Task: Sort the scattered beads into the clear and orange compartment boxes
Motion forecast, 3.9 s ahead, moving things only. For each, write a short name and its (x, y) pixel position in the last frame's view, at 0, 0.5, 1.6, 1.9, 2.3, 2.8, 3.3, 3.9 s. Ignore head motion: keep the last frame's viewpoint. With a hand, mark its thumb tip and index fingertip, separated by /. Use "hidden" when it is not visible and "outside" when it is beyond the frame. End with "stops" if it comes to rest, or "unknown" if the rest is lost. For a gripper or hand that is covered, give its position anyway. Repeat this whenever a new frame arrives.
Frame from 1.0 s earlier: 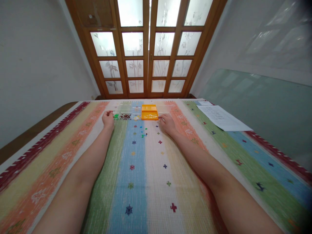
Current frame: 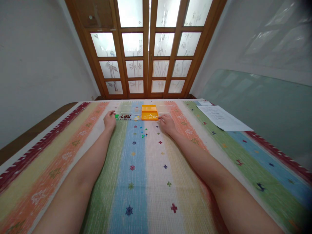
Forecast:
green bead: (146, 129) (146, 129) (135, 116) (121, 109) hidden hidden hidden hidden

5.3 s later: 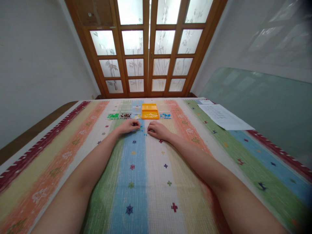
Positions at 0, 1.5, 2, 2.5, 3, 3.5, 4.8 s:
left hand: (140, 128)/(139, 129) (137, 126)/(137, 127) (137, 126)/(137, 127) (138, 126)/(138, 127) (136, 126)/(139, 126) (137, 125)/(138, 126) (114, 116)/(116, 112)
right hand: (148, 132)/(148, 132) (155, 119)/(152, 117) (165, 114)/(163, 116) (165, 114)/(163, 116) (162, 116)/(159, 116) (158, 118)/(155, 118) (157, 119)/(155, 119)

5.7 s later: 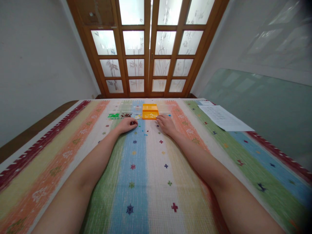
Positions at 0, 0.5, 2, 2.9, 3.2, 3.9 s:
left hand: (136, 126)/(138, 126) (140, 127)/(140, 128) (121, 113)/(122, 112) (113, 113)/(113, 110) (113, 114)/(112, 109) (146, 130)/(147, 130)
right hand: (157, 120)/(155, 119) (157, 120)/(155, 119) (157, 120)/(154, 120) (157, 121)/(154, 121) (156, 121)/(154, 121) (153, 126)/(153, 128)

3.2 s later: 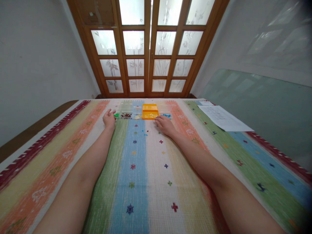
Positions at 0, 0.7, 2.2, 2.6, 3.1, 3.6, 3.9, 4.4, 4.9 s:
dark brown bead: (148, 131) (148, 131) (148, 131) (148, 131) (147, 131) (137, 119) (130, 115) hidden hidden
left hand: (113, 114)/(112, 109) (146, 130)/(147, 130) (141, 126)/(142, 127) (145, 129)/(146, 130) (147, 131)/(148, 132) (137, 120)/(138, 121) (129, 115)/(129, 116) (120, 114)/(119, 113) (123, 114)/(122, 112)
right hand: (156, 121)/(154, 121) (153, 126)/(153, 128) (155, 123)/(155, 124) (168, 114)/(168, 115) (169, 115)/(168, 115) (163, 117)/(162, 118) stops

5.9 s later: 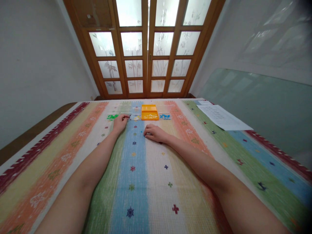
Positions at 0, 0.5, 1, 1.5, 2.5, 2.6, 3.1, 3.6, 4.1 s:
left hand: (127, 119)/(129, 117) (134, 125)/(136, 123) (140, 132)/(141, 132) (140, 133)/(141, 132) (140, 128)/(140, 129) stops
right hand: (146, 136)/(144, 137) (156, 122)/(157, 123) (166, 115)/(164, 114) (165, 117)/(161, 116) (145, 134)/(141, 135) (145, 134)/(141, 134) (161, 117)/(157, 114) (165, 116)/(162, 114) (164, 110)/(163, 104)

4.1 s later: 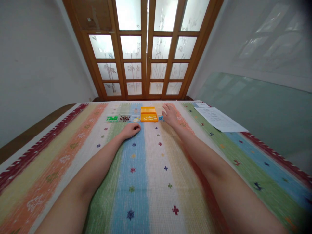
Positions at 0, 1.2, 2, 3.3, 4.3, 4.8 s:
left hand: (139, 130)/(140, 131) (139, 130)/(141, 131) (140, 128)/(143, 125) (141, 129)/(143, 123) (136, 119)/(138, 111) (136, 122)/(139, 117)
right hand: (163, 112)/(162, 107) (161, 124)/(160, 118) (160, 114)/(162, 116) (159, 116)/(157, 113) (152, 122)/(146, 118) (152, 122)/(147, 118)

